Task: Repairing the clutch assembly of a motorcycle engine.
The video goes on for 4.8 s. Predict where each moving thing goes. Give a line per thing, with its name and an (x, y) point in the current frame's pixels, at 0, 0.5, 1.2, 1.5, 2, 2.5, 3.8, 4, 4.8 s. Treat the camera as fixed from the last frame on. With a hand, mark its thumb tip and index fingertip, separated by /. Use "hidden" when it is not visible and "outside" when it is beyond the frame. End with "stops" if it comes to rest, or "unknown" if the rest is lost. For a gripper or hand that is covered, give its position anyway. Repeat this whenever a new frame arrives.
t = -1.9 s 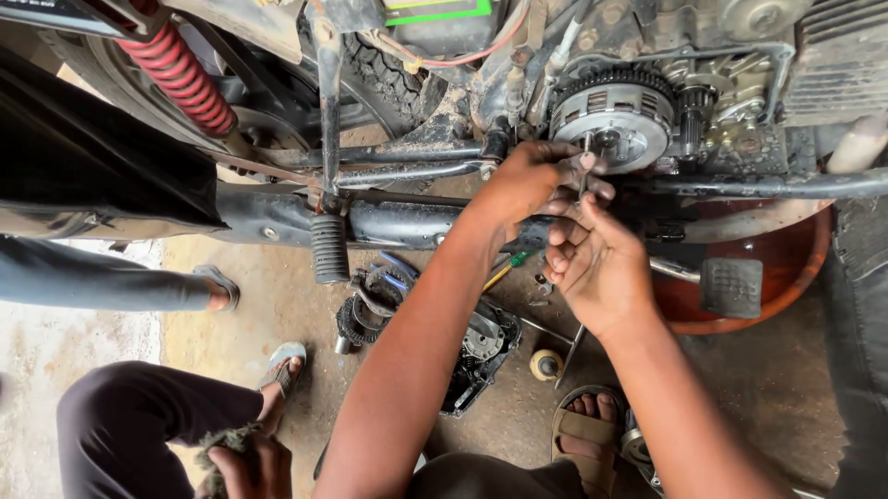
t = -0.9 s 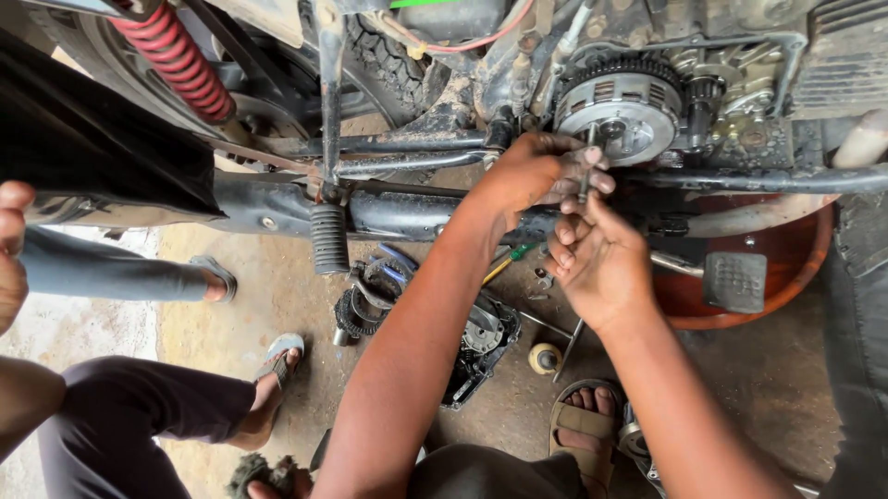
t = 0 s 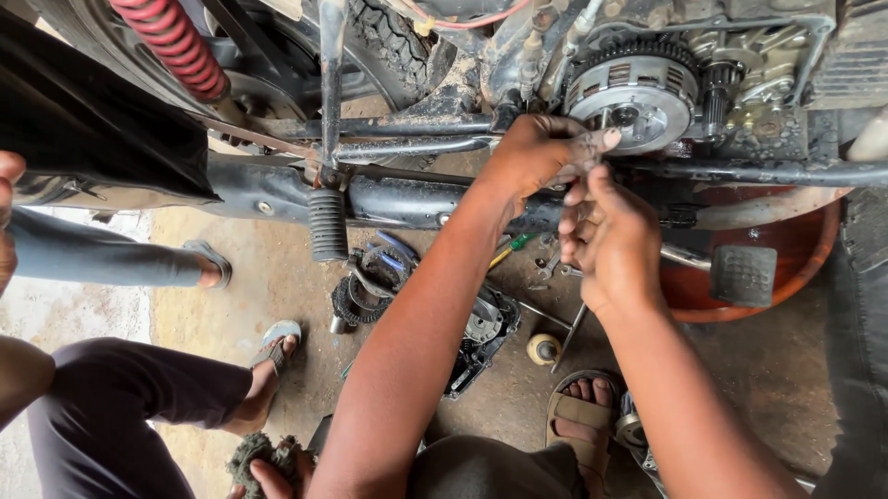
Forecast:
long thin steel bolt: (601, 144) (603, 141) (595, 151) (599, 148) (599, 154) (596, 164) (608, 152) stops
left hand: (605, 140)/(593, 147) (600, 140)/(598, 130) (606, 138)/(611, 138) (605, 137)/(603, 137) (608, 138)/(596, 141) (607, 134)/(615, 146) (498, 238)/(493, 225) (503, 242)/(500, 227) (502, 222)/(500, 215)
right hand: (600, 169)/(578, 201) (601, 165)/(578, 189) (605, 167)/(580, 200) (593, 174)/(573, 195) (596, 170)/(582, 200) (651, 265)/(593, 292) (680, 411)/(677, 408) (673, 410)/(673, 408) (658, 402)/(658, 398)

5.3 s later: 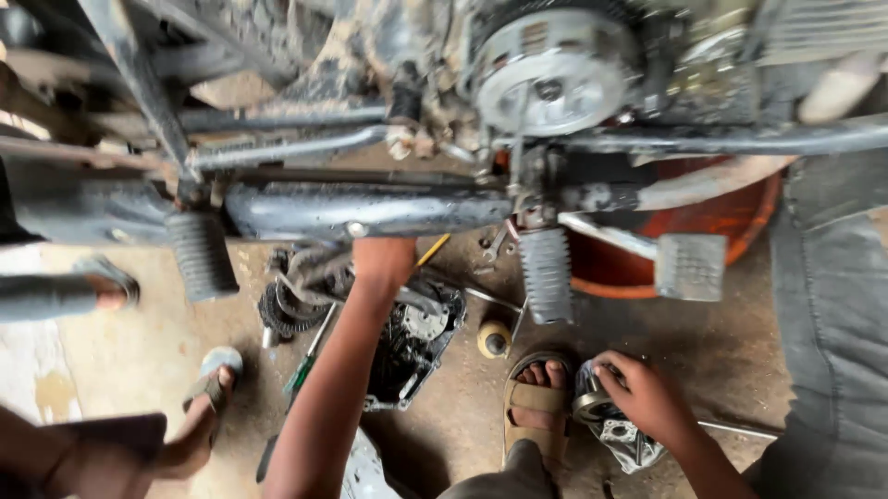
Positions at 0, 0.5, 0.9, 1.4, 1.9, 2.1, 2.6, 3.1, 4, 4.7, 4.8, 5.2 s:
heavy hammer with metal handle: (395, 288) (480, 317) (638, 397) (725, 427) (737, 330) (756, 219) (702, 127) (652, 110) (672, 307) (679, 379) (677, 374) (660, 380)
steel chisel punch: hidden (445, 348) (571, 422) (577, 328) (603, 272) (572, 199) (579, 124) (515, 111) (490, 123) (487, 110) (483, 112) (495, 97)
left hand: (405, 243)/(402, 236) (449, 355)/(442, 342) (570, 429)/(578, 394) (637, 330)/(640, 318) (657, 295)/(675, 195) (587, 235)/(578, 157) (573, 161)/(569, 116) (549, 123)/(544, 79) (492, 116)/(508, 107) (489, 106)/(493, 95) (495, 103)/(497, 94) (517, 93)/(519, 65)
right hand: (597, 371)/(597, 366) (566, 403)/(563, 398) (597, 387)/(569, 367) (651, 420)/(668, 391) (629, 287)/(656, 238) (621, 221)/(633, 189) (581, 159)/(610, 109) (557, 149)/(569, 93) unknown

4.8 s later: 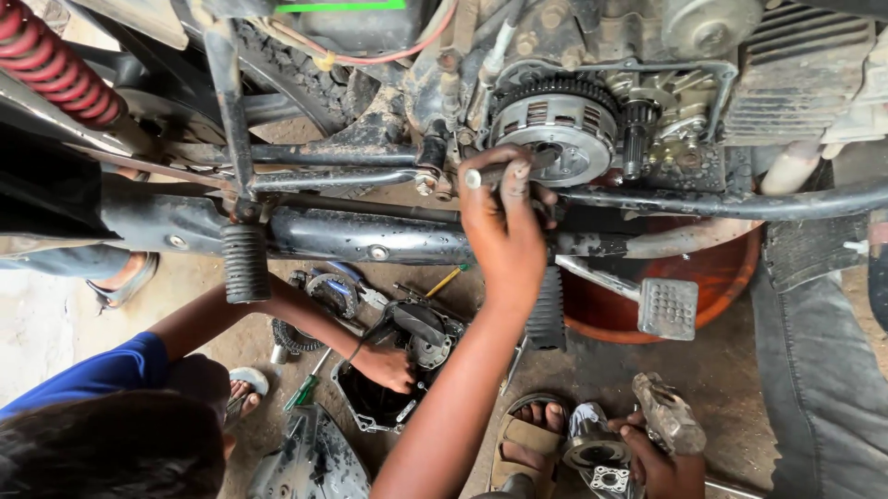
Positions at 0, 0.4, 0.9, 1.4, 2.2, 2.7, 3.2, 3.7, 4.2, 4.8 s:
heavy hammer with metal handle: (667, 413) (653, 418) (653, 421) (542, 214) (474, 163) (556, 185) (524, 193) (586, 205) (610, 191) (651, 160)
steel chisel punch: (508, 169) (518, 160) (513, 158) hidden hidden hidden hidden hidden hidden (586, 184)
left hand: (518, 164)/(520, 157) (535, 158)/(538, 138) (532, 161)/(542, 145) (550, 181)/(539, 152) (535, 177)/(533, 187) (537, 190)/(533, 162) (549, 200)/(546, 180) (547, 191)/(537, 185) (562, 192)/(551, 161) (578, 197)/(579, 161)
right hand: (629, 433)/(637, 418) (622, 438)/(626, 425) (626, 441)/(631, 420) (587, 289)/(616, 182) (548, 228)/(589, 117) (610, 248)/(669, 173) (574, 247)/(611, 180) (607, 262)/(630, 192) (618, 255)/(656, 241) (592, 212)/(629, 210)

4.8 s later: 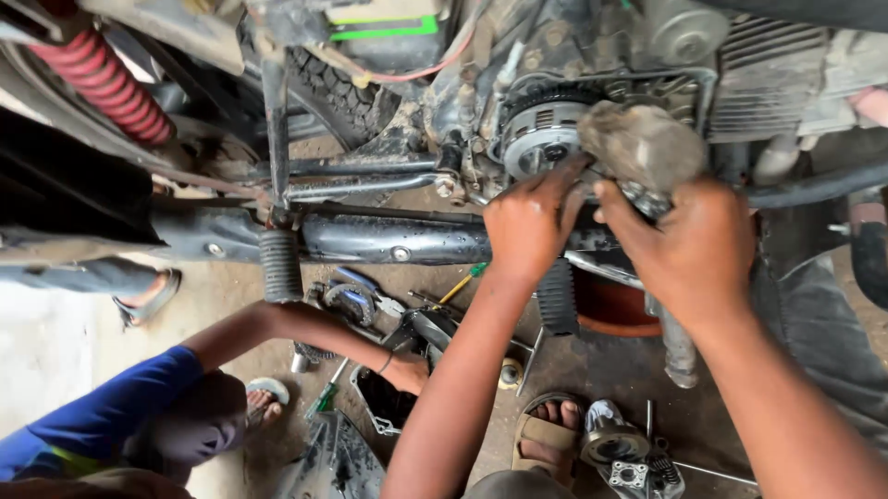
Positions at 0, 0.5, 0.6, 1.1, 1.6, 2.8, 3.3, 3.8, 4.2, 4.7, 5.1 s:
heavy hammer with metal handle: (644, 150) (671, 168) (671, 173) (717, 232) (750, 242) hidden hidden hidden (711, 301) (714, 304) (697, 288)
steel chisel punch: (588, 177) (598, 183) (598, 183) (600, 182) (608, 189) (613, 205) (613, 204) (612, 204) (614, 200) (614, 210) (618, 209)
left hand: (582, 189)/(581, 157) (607, 204)/(608, 172) (601, 203)/(611, 168) (581, 199)/(609, 167) (578, 203)/(610, 171) (596, 223)/(621, 209) stops
right hand: (595, 196)/(627, 196) (627, 203)/(640, 177) (630, 201)/(643, 179) (659, 264)/(662, 251) (677, 271)/(682, 251) unknown

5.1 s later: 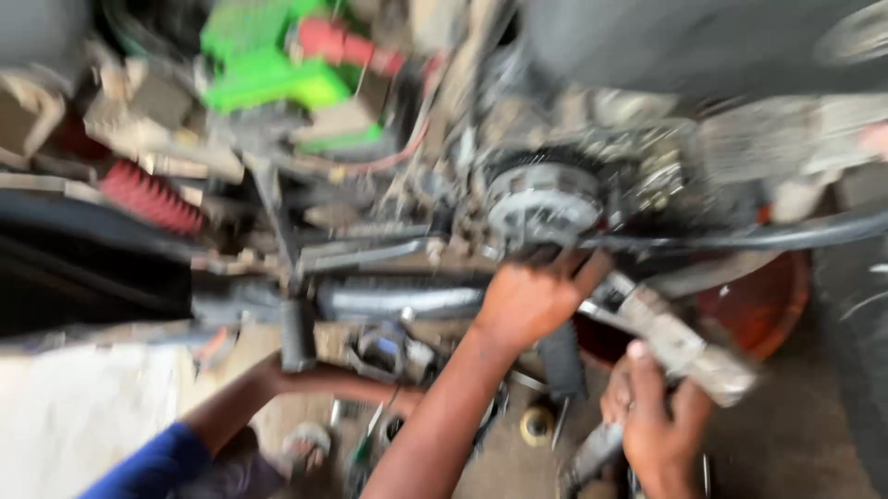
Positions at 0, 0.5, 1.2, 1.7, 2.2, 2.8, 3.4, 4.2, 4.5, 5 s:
heavy hammer with metal handle: (685, 344) (703, 343) (735, 406) (723, 403) (718, 402) (691, 336) (740, 322) (733, 330) (724, 329) (726, 343)
steel chisel punch: (594, 268) (602, 270) (594, 262) (583, 260) (579, 251) (585, 256) (585, 256) (587, 260) (591, 271) (584, 244)
left hand: (572, 284)/(597, 261) (572, 285)/(599, 264) (579, 280)/(599, 251) (579, 268)/(585, 240) (579, 269)/(584, 239) (579, 275)/(586, 241) (577, 274)/(583, 237) (577, 292)/(582, 248) (583, 287)/(589, 250) (577, 275)/(585, 238)
right hand: (639, 358)/(639, 356) (660, 362)/(657, 376) (711, 420)/(712, 395) (698, 435)/(684, 413) (691, 430)/(686, 417) (657, 362)/(675, 323) (659, 352)/(672, 313) (679, 357)/(678, 331) (683, 351)/(696, 324) (670, 360)/(691, 330)

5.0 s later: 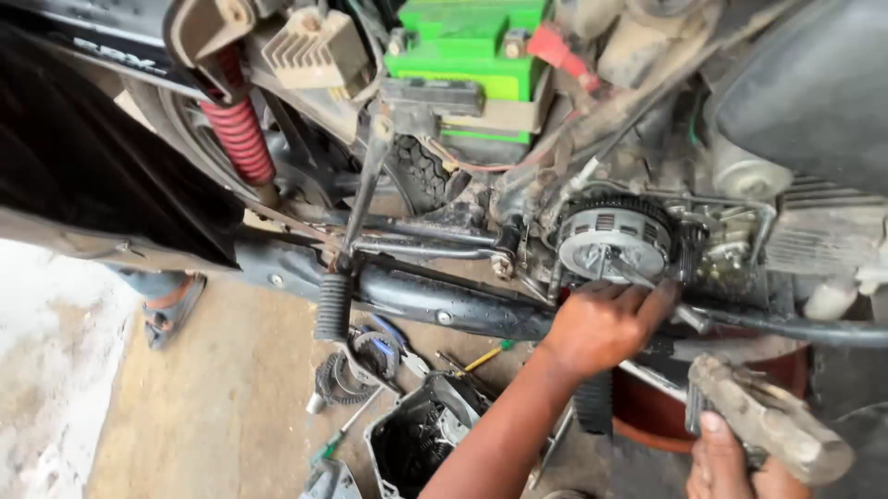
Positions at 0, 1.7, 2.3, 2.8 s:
heavy hammer with metal handle: (769, 417) (757, 402) (806, 491) (803, 477)
steel chisel punch: (660, 295) (664, 303) (669, 310) (673, 316)
left hand: (645, 322)/(664, 290) (647, 316)/(670, 287) (658, 322)/(677, 303) (656, 321)/(670, 300)
right hand: (711, 422)/(733, 399) (702, 417)/(712, 393) outside/(872, 452) (782, 479)/(744, 486)

